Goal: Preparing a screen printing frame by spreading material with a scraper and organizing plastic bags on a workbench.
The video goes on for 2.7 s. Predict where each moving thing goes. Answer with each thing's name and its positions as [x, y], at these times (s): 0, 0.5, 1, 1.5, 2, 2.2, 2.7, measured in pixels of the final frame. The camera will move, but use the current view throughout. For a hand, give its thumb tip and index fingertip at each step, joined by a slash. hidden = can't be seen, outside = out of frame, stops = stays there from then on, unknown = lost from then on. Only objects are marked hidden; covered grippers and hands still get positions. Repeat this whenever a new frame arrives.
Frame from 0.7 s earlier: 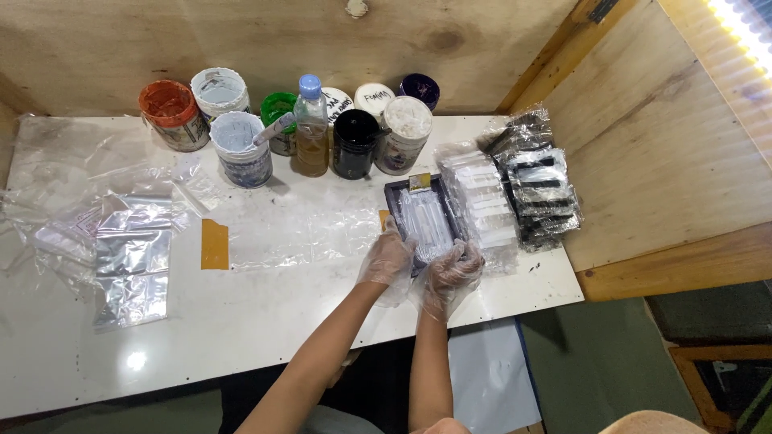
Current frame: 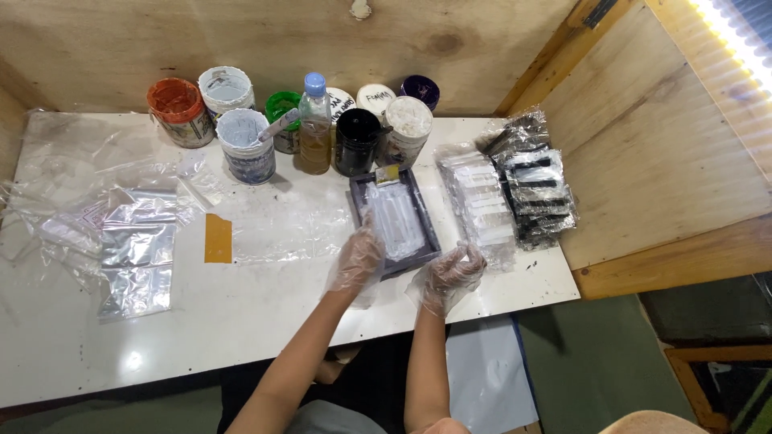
dark screen printing frame: [394, 223] [368, 234] stops
small yellow scraper: [386, 176] [386, 176] [386, 176] [386, 176] [386, 176] [386, 176] [326, 206]
left hand: [381, 249]/[372, 235] [351, 257]/[348, 244] [355, 257]/[350, 242] [351, 250]/[344, 229] [339, 267]/[329, 229] [348, 278]/[341, 235] [348, 279]/[340, 236]
right hand: [465, 248]/[468, 245] [462, 246]/[465, 244] [461, 246]/[461, 243] [458, 245]/[459, 241] [416, 223]/[410, 220] [389, 214]/[378, 204] [376, 193]/[379, 192]

